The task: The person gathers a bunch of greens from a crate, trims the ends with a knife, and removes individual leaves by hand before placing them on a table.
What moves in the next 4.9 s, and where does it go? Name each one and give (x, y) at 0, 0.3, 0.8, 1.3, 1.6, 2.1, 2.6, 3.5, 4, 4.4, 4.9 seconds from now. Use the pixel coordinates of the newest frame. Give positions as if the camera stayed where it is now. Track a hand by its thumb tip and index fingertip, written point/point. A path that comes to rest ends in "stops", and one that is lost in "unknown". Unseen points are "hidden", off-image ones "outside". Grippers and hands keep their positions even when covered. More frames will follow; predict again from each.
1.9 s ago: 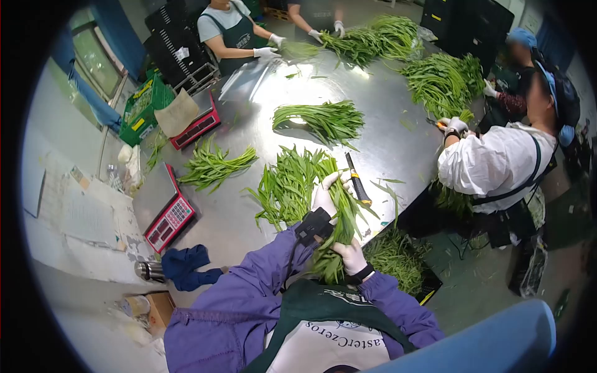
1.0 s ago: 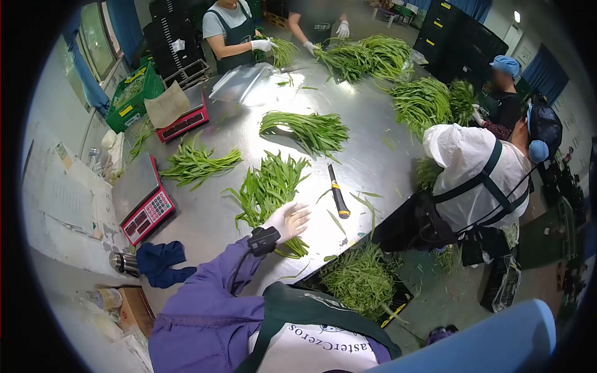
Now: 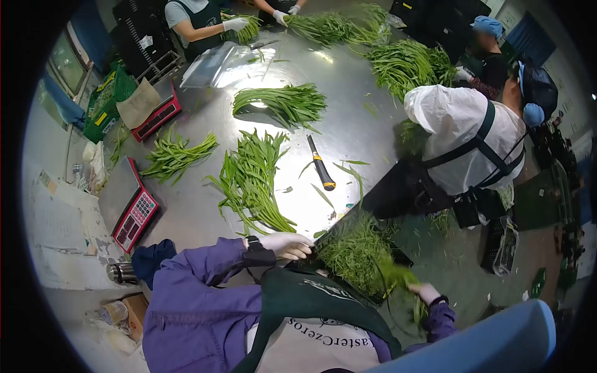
bunch of long-stemmed leafy greens: (407, 287) (363, 216) (318, 207) (314, 232) (311, 231) (318, 235) (319, 247) (328, 261) (322, 268) (320, 263) (319, 271)
left hand: (305, 241)/(312, 247) (351, 233)/(358, 235) (331, 216)/(329, 229) (324, 244)/(316, 251) (313, 231)/(306, 249) (316, 225)/(317, 244) (317, 257)/(314, 253) (310, 277)/(310, 274) (314, 277)/(297, 281) (308, 270)/(299, 276) (313, 276)/(305, 279)
right hand: (402, 267)/(399, 267) (371, 231)/(360, 234) (345, 235)/(358, 217) (347, 213)/(351, 204) (389, 214)/(397, 206) (369, 217)/(362, 214) (392, 223)/(394, 215) (368, 244)/(361, 228) (394, 260)/(394, 254) (390, 245)/(384, 231) (345, 265)/(335, 257)

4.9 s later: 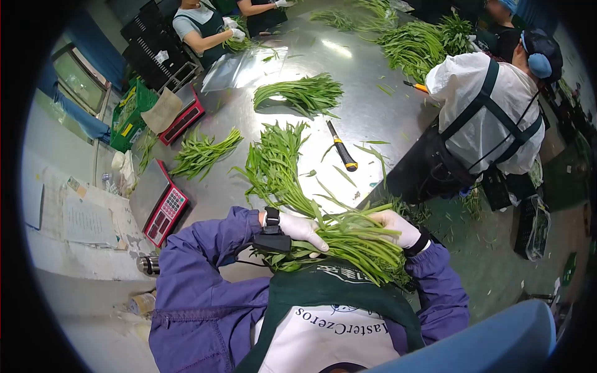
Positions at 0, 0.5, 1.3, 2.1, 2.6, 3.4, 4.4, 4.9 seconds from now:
bunch of long-stemmed leafy greens: (336, 242) (325, 239) (332, 242) (324, 239) (318, 233) (321, 235) (331, 234) (330, 237)
left hand: (330, 248)/(323, 252) (314, 249)/(309, 237) (318, 256)/(313, 241) (314, 246)/(320, 236) (310, 237)/(314, 226) (313, 243)/(319, 233) (316, 240)/(309, 247) (325, 233)/(327, 248)
right hand: (361, 235)/(351, 228) (421, 239)/(421, 232) (395, 211)/(390, 218) (350, 222)/(350, 220) (376, 216)/(373, 197) (373, 224)/(373, 212) (388, 212)/(382, 214) (355, 229)/(348, 225)

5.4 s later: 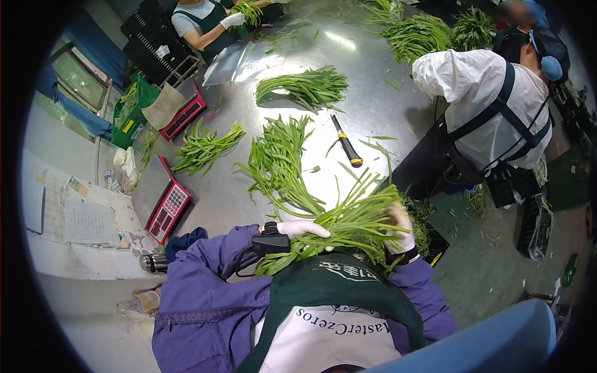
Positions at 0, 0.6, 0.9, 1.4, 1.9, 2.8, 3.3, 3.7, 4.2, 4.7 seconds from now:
bunch of long-stemmed leafy greens: (336, 233) (336, 239) (336, 241) (335, 243) stops
left hand: (329, 235)/(336, 242) (328, 246)/(339, 248) (325, 247)/(336, 251) (326, 249)/(336, 255) stops
right hand: (385, 212)/(381, 209) (375, 229)/(369, 222) (375, 228)/(371, 221) (376, 231)/(371, 225) (403, 221)/(405, 207) (401, 225)/(402, 210) (369, 226)/(365, 218) (380, 214)/(378, 206) (387, 222)/(382, 212) (409, 209)/(405, 206)

